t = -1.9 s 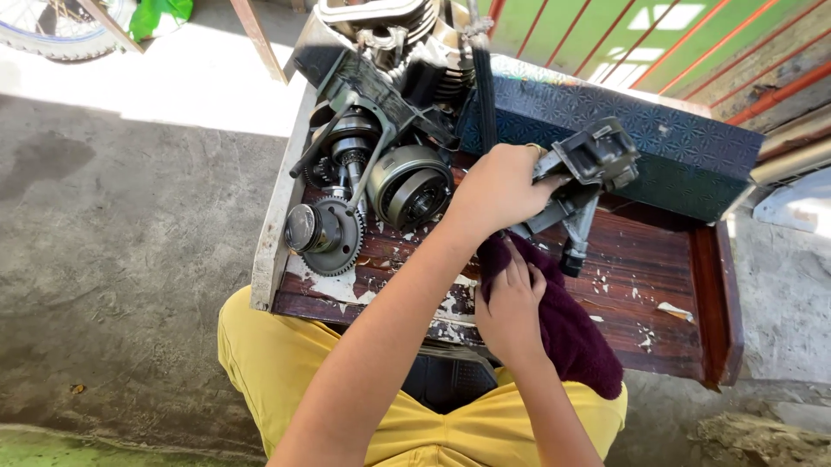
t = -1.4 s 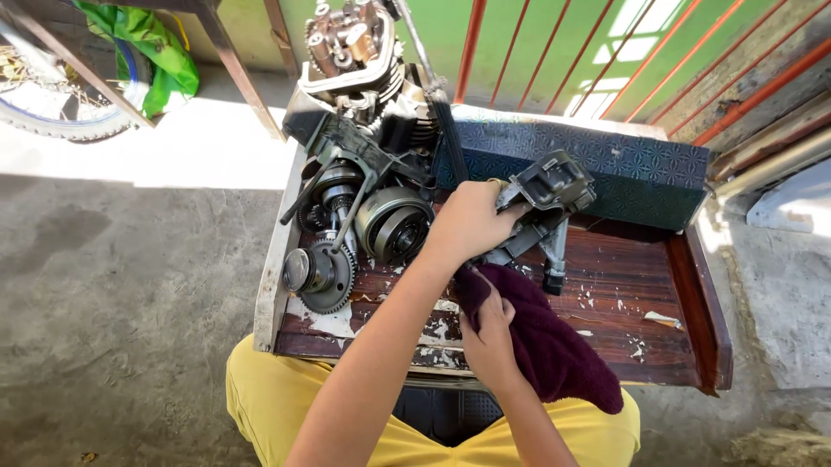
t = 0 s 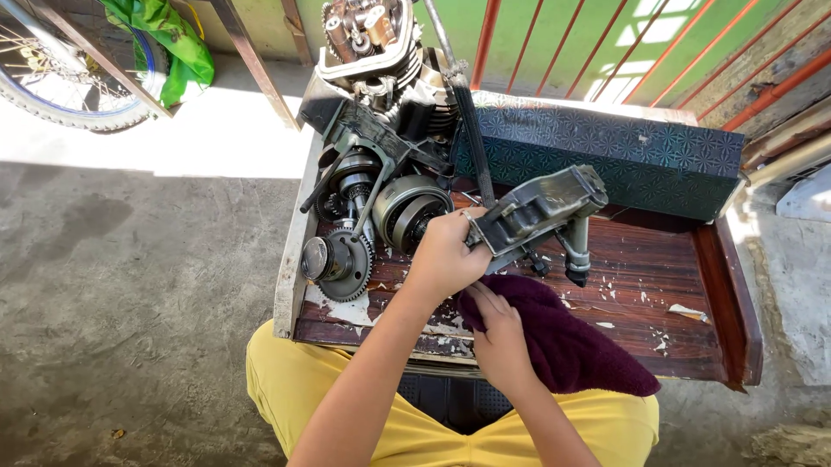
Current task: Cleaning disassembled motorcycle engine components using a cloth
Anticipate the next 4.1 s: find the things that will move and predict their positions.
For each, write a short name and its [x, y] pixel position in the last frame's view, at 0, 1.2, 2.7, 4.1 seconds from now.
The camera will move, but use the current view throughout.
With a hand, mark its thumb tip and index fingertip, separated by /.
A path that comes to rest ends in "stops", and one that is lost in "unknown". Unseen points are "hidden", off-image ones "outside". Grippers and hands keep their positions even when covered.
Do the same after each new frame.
grey metal engine crankcase cover: [535, 221] [503, 229] [491, 227] [491, 227]
left hand: [486, 245]/[497, 222] [464, 267]/[467, 244] [525, 242]/[470, 150] [323, 126]/[404, 89]
right hand: [477, 330]/[465, 285] [480, 334]/[484, 285] [472, 332]/[475, 295] [462, 324]/[469, 282]

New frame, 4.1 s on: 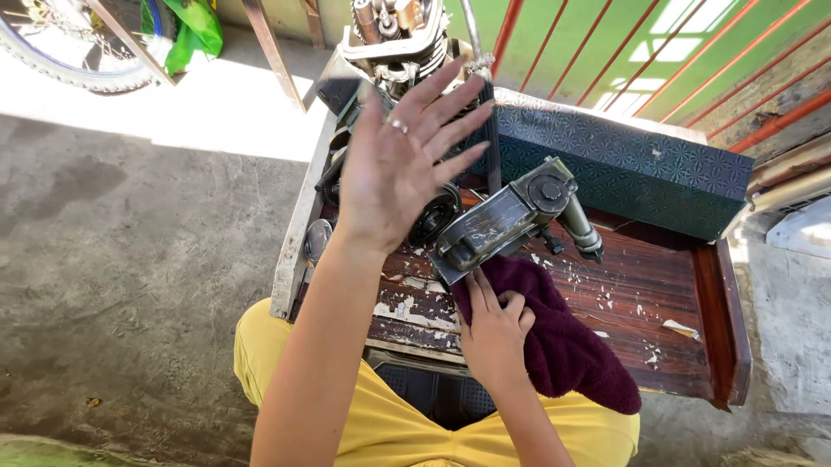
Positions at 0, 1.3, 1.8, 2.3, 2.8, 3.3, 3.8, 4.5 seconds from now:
grey metal engine crankcase cover: [509, 223] [509, 223] [509, 223] [509, 223] [527, 231] [529, 216] stops
left hand: [370, 94]/[455, 68] [386, 57]/[499, 18] unknown
right hand: [461, 317]/[473, 276] [462, 318]/[475, 272] [460, 315]/[474, 275] [462, 306]/[475, 275] [458, 300]/[480, 274] [578, 335]/[573, 306] [460, 302]/[477, 277] [452, 296]/[474, 271]

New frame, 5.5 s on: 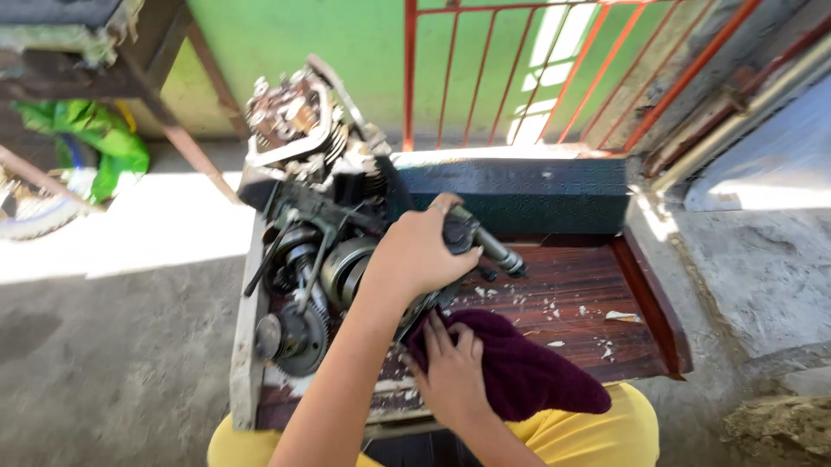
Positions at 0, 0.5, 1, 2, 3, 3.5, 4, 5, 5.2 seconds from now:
grey metal engine crankcase cover: [441, 262] [430, 265] [428, 265] [446, 260] [453, 257] stops
maroon cloth: [517, 370] [512, 368] [532, 364] [508, 345] [502, 357] [500, 356] [507, 353] [515, 362] [503, 356]
left hand: [472, 255]/[455, 203] [467, 255]/[453, 207] [465, 250]/[452, 204] [447, 252]/[435, 204] [453, 254]/[439, 203] [453, 253]/[437, 200] [457, 252]/[442, 203] stops
right hand: [407, 356]/[430, 318] [404, 344]/[428, 320] [477, 322]/[471, 322] [543, 336]/[527, 311] [420, 352]/[426, 312] [420, 370]/[426, 324] [411, 362]/[422, 315] [434, 341]/[431, 335] [465, 311]/[453, 311]

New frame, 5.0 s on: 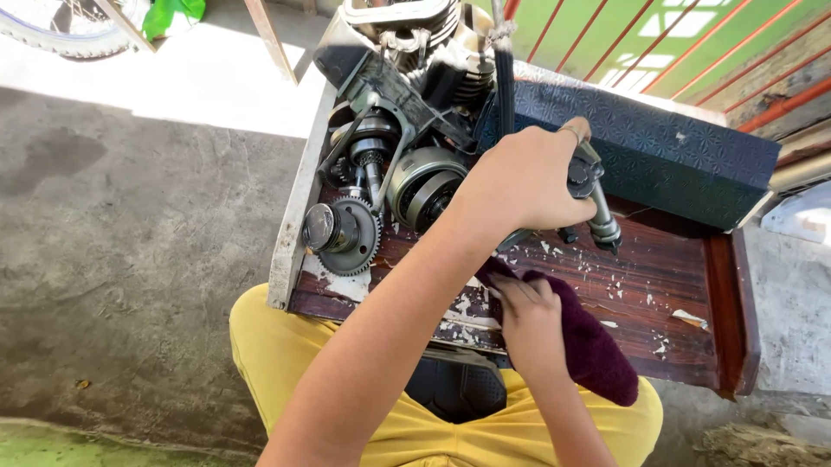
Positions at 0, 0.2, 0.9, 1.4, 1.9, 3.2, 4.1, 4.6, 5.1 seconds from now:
grey metal engine crankcase cover: [548, 205] [548, 207] [549, 203] [549, 204] [551, 205] [573, 231] [559, 218] stops
maroon cloth: [579, 335] [570, 326] [562, 328] [549, 329] [522, 323] [535, 323] [551, 325] [549, 322] [535, 320]
left hand: [583, 194]/[581, 137] [582, 197]/[579, 137] [584, 193]/[579, 140] [591, 196]/[584, 145] [591, 192]/[579, 143] [593, 236]/[604, 180] [588, 220]/[600, 147] stops
right hand: [494, 287]/[491, 280] [542, 268]/[525, 263] [498, 255]/[503, 238] [488, 247]/[497, 248] [503, 256]/[508, 246] [574, 292]/[572, 274] [467, 282]/[478, 278] [494, 272]/[516, 267] [503, 278]/[511, 256]

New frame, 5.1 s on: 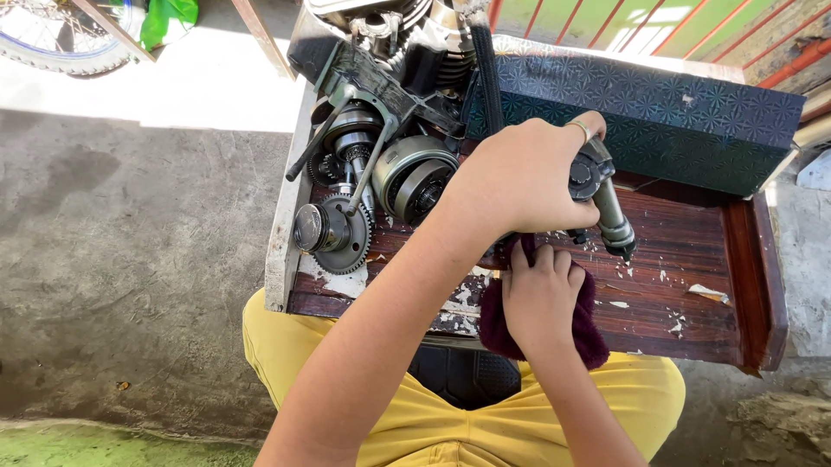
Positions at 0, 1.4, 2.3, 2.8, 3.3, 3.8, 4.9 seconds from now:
maroon cloth: [545, 311] [542, 317] [552, 318] [546, 318] [749, 362] [701, 339] [645, 340]
right hand: [509, 270]/[516, 246] [492, 280]/[487, 258] [584, 286]/[579, 269] [532, 293]/[533, 273] outside [762, 315]/outside [724, 300]/[716, 324]

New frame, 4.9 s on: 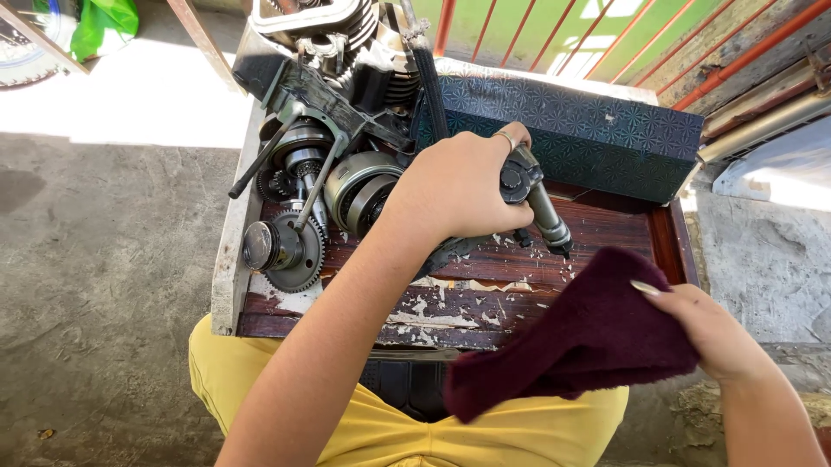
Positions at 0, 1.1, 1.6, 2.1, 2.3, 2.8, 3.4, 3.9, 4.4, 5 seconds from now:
grey metal engine crankcase cover: [487, 213] [500, 210] [503, 208] [491, 200] [487, 211] [488, 207] [483, 213] [489, 212] [481, 189] [456, 194]
maroon cloth: [591, 337] [563, 302] [550, 300] [546, 294] [533, 291] [544, 290] [550, 299] [541, 299] [538, 289] [542, 295]
left hand: [517, 215]/[522, 152] [526, 208]/[528, 142] [531, 206]/[531, 132] [531, 202]/[524, 145] [533, 200]/[525, 151] [535, 198]/[531, 151] [523, 195]/[521, 142] [525, 201]/[528, 151] [521, 168]/[516, 118] [503, 168]/[491, 121]
right hand: [655, 296]/[650, 319] [463, 291]/[481, 281] [444, 307]/[465, 279] [434, 324]/[461, 274] [424, 331]/[441, 272] [421, 311]/[453, 261] [437, 314]/[466, 261] [442, 313]/[471, 266] [454, 285]/[465, 247] [519, 268]/[539, 261]

